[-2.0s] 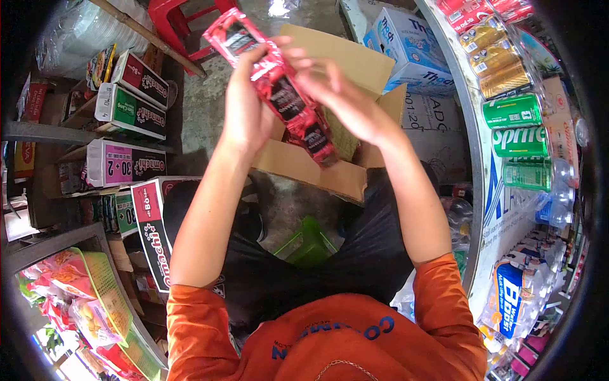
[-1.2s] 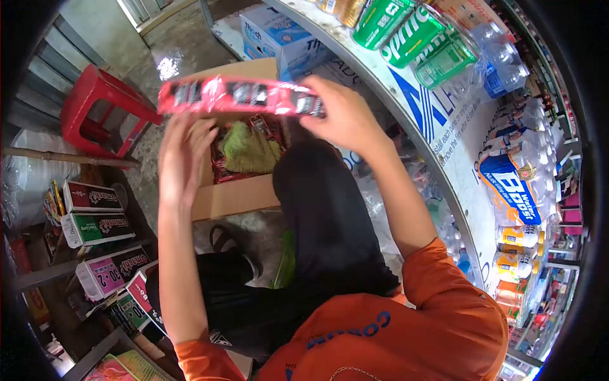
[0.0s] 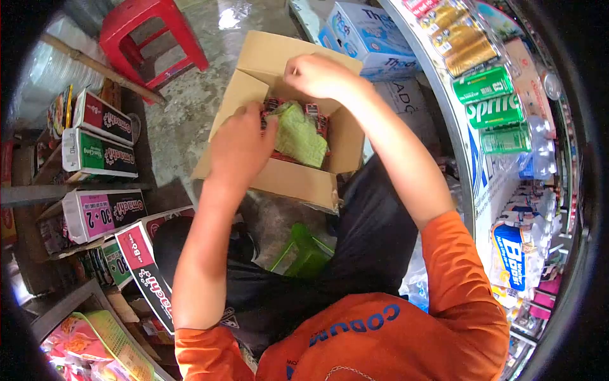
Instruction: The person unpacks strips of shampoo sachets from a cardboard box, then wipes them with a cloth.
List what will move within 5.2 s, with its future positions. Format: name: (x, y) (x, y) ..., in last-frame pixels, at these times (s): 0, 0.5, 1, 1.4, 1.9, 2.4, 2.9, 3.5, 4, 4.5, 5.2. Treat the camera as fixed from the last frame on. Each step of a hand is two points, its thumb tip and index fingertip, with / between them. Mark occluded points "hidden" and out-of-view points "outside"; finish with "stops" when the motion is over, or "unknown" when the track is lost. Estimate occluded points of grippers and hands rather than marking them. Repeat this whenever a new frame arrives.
red shampoo sachet strip: (317, 119) (316, 118) (303, 96) (239, 133) (230, 118) (243, 110) (219, 108) (227, 117) (218, 130) (208, 96) (260, 113)
yellow-green cloth: (299, 134) (299, 134) (297, 122) (258, 91) (269, 81) (288, 117) (289, 117) (290, 99) (295, 95) (253, 79) (268, 67)
left hand: (272, 119)/(257, 110) (260, 120)/(243, 114) (278, 97)/(258, 95) (209, 71)/(243, 68) (192, 77)/(223, 68) (236, 67)/(247, 66) (180, 68)/(211, 56) (180, 65)/(224, 68) (155, 74)/(217, 69) (157, 81)/(235, 48) (228, 79)/(215, 59)
right hand: (292, 79)/(296, 76) (303, 128)/(312, 124) (284, 98)/(293, 80) (286, 90)/(274, 73) (285, 66)/(277, 61) (259, 108)/(258, 87) (263, 96)/(260, 82) (279, 59)/(277, 51) (300, 44)/(291, 40) (317, 51)/(268, 32) (256, 92)/(251, 75)

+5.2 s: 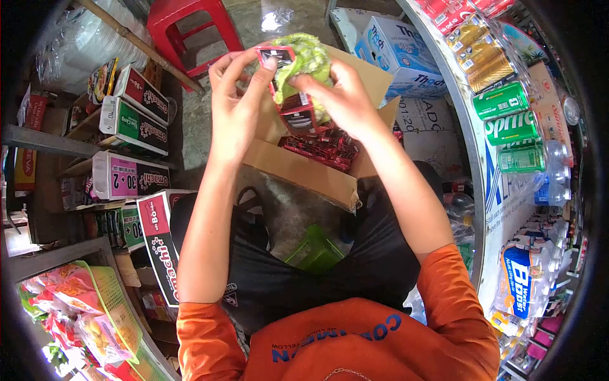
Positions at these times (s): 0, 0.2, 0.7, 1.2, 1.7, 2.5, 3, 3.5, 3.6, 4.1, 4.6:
red shampoo sachet strip: (293, 100) (299, 106) (294, 128) (261, 89) (245, 100) (219, 114) (299, 137) (221, 125) (221, 124) (281, 100) (232, 122)
yellow-green cloth: (304, 69) (309, 72) (301, 90) (292, 104) (289, 91) (275, 133) (307, 104) (272, 156) (278, 151) (295, 119) (282, 146)
left hand: (269, 67)/(260, 51) (279, 70)/(272, 55) (284, 79)/(281, 73) (227, 51)/(229, 46) (205, 56)/(210, 52) (128, 80)/(137, 70) (287, 80)/(293, 76) (170, 69)/(163, 62) (162, 73)/(166, 66) (267, 78)/(286, 78) (166, 76)/(188, 60)
right hand: (292, 82)/(289, 69) (294, 87)/(290, 72) (276, 113)/(271, 92) (278, 124)/(275, 112) (267, 104)/(273, 76) (271, 147)/(268, 128) (285, 121)/(282, 98) (268, 175)/(258, 158) (273, 177)/(259, 158) (275, 135)/(268, 116) (277, 172)/(268, 158)

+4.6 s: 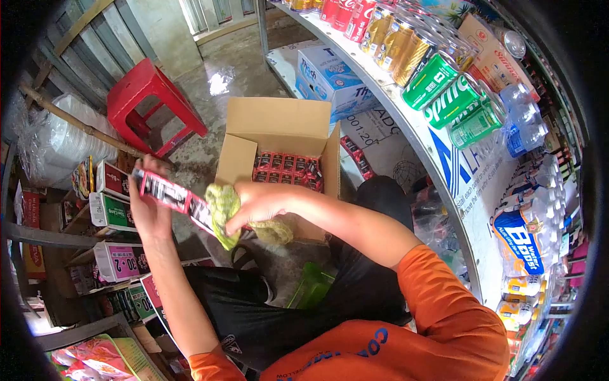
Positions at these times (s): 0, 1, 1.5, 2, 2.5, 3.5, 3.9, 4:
red shampoo sachet strip: (188, 203) (197, 177) (207, 193) (188, 205) (213, 191) (193, 190) (204, 174) (222, 190)
yellow-green cloth: (230, 212) (223, 195) (226, 200) (237, 215) (245, 207) stops
left hand: (131, 176)/(143, 158) (173, 162)/(189, 155) (186, 161)/(196, 153) (135, 173)/(141, 162) (202, 160)/(223, 150) (141, 164)/(169, 151) (143, 174)/(213, 141) (185, 155)/(220, 148)
right hand: (231, 235)/(224, 225) (211, 212)/(207, 193) (211, 217)/(205, 201) (234, 237)/(212, 220) (224, 215)/(218, 208) (224, 223)/(212, 204) (215, 195)/(210, 182) (214, 202)/(211, 190)

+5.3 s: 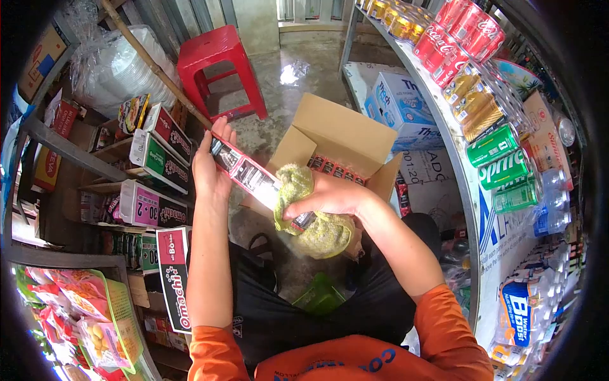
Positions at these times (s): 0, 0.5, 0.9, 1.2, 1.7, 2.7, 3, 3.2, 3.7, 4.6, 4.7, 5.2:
red shampoo sachet strip: (250, 175) (278, 167) (312, 148) (303, 178) (249, 174) (266, 174) (253, 174) (288, 177) (318, 159) (223, 159) (232, 160) (310, 219)
yellow-green cloth: (306, 211) (318, 202) (328, 183) (320, 193) (289, 212) (295, 218) (293, 216) (305, 194) (322, 183) (318, 202) (317, 208) (318, 203)
left hand: (205, 131)/(219, 120) (242, 123)/(280, 126) (273, 137)/(327, 158) (278, 136)/(309, 141) (210, 127)/(229, 116) (235, 128)/(257, 121) (210, 125)/(234, 114) (280, 135)/(300, 139) (285, 135)/(321, 152) (183, 131)/(205, 115) (195, 125)/(224, 116) (386, 287)/(365, 289)
right hand: (288, 216)/(275, 191) (301, 195)/(290, 162) (316, 147)/(310, 139) (298, 173)/(293, 163) (279, 209)/(270, 190) (283, 222)/(274, 207) (278, 219)/(269, 200) (286, 192)/(283, 165) (315, 147)/(311, 139) (299, 205)/(299, 177) (301, 198)/(302, 161) (283, 176)/(284, 196)

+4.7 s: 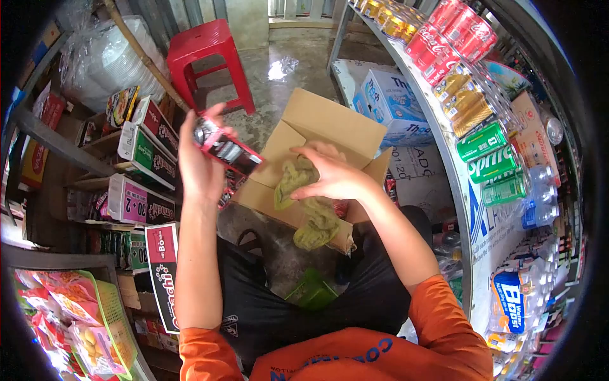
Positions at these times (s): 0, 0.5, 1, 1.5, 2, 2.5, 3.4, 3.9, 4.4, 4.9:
red shampoo sachet strip: (228, 150) (306, 211) (298, 222) (314, 160) (342, 154) (296, 141) (466, 108) (453, 129) (437, 160) (437, 194)
left hand: (192, 114)/(221, 106) (386, 276)/(364, 279) (369, 327)/(348, 313) (339, 195)/(334, 197) (265, 133)/(296, 126) unknown
right hand: (297, 191)/(297, 153) (279, 169)/(277, 189) (279, 211)/(275, 202) (309, 132)/(295, 135) (348, 128)/(327, 131) (316, 162)/(304, 153) (352, 159)/(339, 93) (434, 118)/(384, 94) (415, 141)/(396, 129) (481, 120)/(476, 93)

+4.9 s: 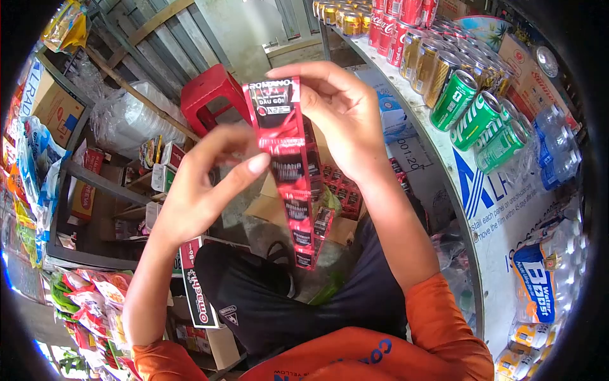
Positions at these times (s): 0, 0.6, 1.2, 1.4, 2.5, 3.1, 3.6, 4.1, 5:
red shampoo sachet strip: (288, 162) (271, 134) (220, 135) (270, 122) (413, 186) (329, 171) (257, 205) (234, 220) (189, 209)
left hand: (265, 164)/(264, 167) (257, 83)/(257, 76) (110, 88)/(116, 78) (168, 93)/(170, 84) (375, 131)/(368, 125) (310, 122)/(355, 138) (203, 159)/(212, 151) (160, 163)/(165, 156) (80, 123)/(95, 109)
right hand: (292, 89)/(276, 73) (305, 111)/(287, 86) (308, 191)/(296, 183) (365, 165)/(368, 137) (420, 218)/(429, 201) (325, 224)/(315, 168) (299, 264)/(290, 203) (330, 291)/(330, 283) (324, 252)/(317, 220)

